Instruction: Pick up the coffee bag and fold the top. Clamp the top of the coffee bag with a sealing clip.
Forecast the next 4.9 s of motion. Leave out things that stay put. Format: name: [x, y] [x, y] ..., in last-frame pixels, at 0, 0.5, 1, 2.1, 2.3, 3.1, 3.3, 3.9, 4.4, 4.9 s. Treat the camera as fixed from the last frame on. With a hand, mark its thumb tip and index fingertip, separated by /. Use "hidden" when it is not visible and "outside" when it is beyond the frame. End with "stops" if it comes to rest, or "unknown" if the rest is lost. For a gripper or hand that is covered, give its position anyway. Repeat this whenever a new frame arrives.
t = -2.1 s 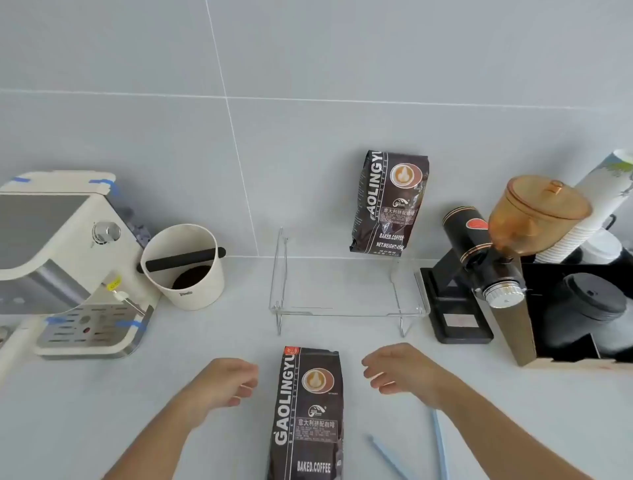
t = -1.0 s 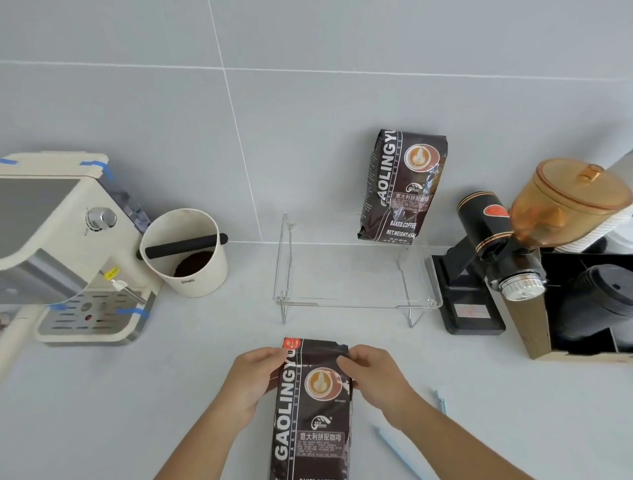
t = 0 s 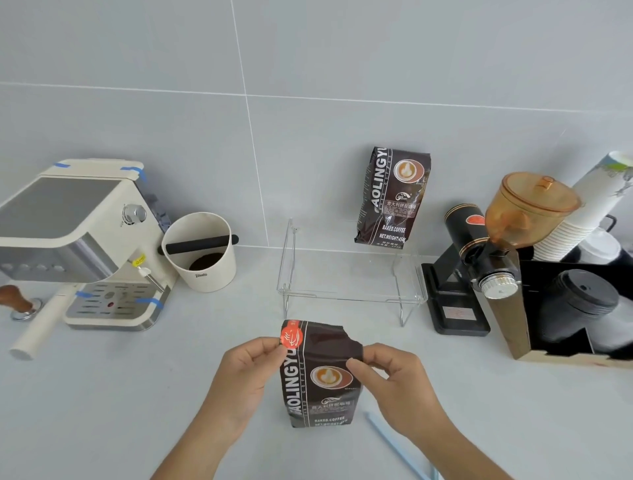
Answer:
dark brown coffee bag: [320, 377] [318, 378] [317, 389] [317, 399] [319, 402] [322, 398] stops
light blue sealing clip: [402, 450] [402, 450] [402, 450] [402, 450] [402, 450] [402, 450] [402, 450] [409, 449] [413, 425] [429, 396]
left hand: [290, 350]/[298, 348] [291, 348]/[293, 317] [292, 352]/[296, 359] [303, 376]/[307, 358] [303, 373]/[309, 367] [294, 367]/[306, 369] [292, 365]/[304, 366] [293, 368]/[305, 370] [295, 369]/[301, 365] [291, 366]/[304, 363]
right hand: [349, 364]/[345, 368] [334, 346]/[326, 327] [333, 354]/[330, 363] [327, 391]/[318, 367] [333, 379]/[320, 369] [354, 371]/[349, 368] [374, 373]/[371, 368] [431, 457]/[439, 464] [440, 435]/[443, 444] [469, 400]/[468, 408]

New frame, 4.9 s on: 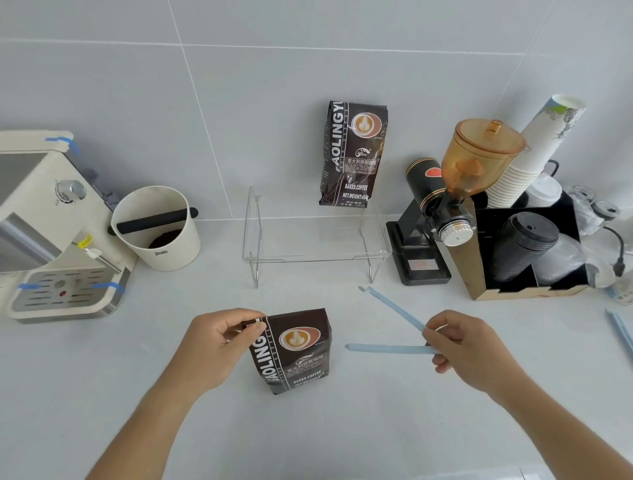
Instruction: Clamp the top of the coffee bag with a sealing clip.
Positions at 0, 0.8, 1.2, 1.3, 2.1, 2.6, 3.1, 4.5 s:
light blue sealing clip: [396, 338] [314, 318] [302, 320] [285, 320] [284, 328] [279, 321] stops
left hand: [260, 326]/[272, 321] [253, 326]/[266, 316] [255, 327]/[253, 321] [242, 330]/[240, 323] [248, 330]/[247, 323] [232, 339]/[233, 325] [241, 333]/[246, 315] [262, 360]/[259, 333]
right hand: [430, 335]/[429, 342] [347, 297]/[350, 306] [335, 294]/[337, 307] [317, 294]/[320, 308] [327, 330]/[315, 314] [322, 327]/[312, 317] [320, 324]/[312, 315] [318, 339]/[308, 312]

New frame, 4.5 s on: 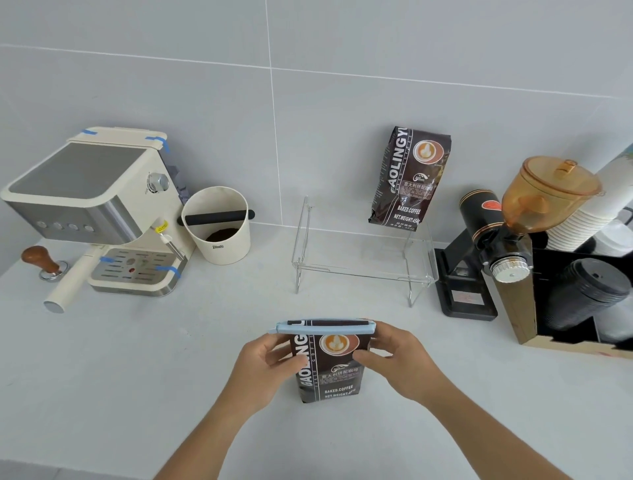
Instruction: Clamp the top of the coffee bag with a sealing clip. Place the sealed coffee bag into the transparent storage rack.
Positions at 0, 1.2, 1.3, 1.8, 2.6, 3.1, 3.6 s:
dark brown coffee bag: [329, 361] [349, 254] [352, 234] [351, 167] [344, 176] [344, 170] [342, 170]
light blue sealing clip: [324, 328] [348, 202] [351, 180] [352, 115] [343, 135] [344, 124] [343, 123]
left hand: [301, 363]/[303, 337] [324, 272]/[323, 247] [326, 252]/[323, 226] [329, 176]/[330, 157] [328, 181]/[332, 168] stops
right hand: [357, 354]/[351, 326] [380, 271]/[371, 247] [381, 249]/[373, 226] [375, 187]/[374, 163] [361, 185]/[357, 173] [363, 174]/[356, 162] [366, 174]/[354, 163]

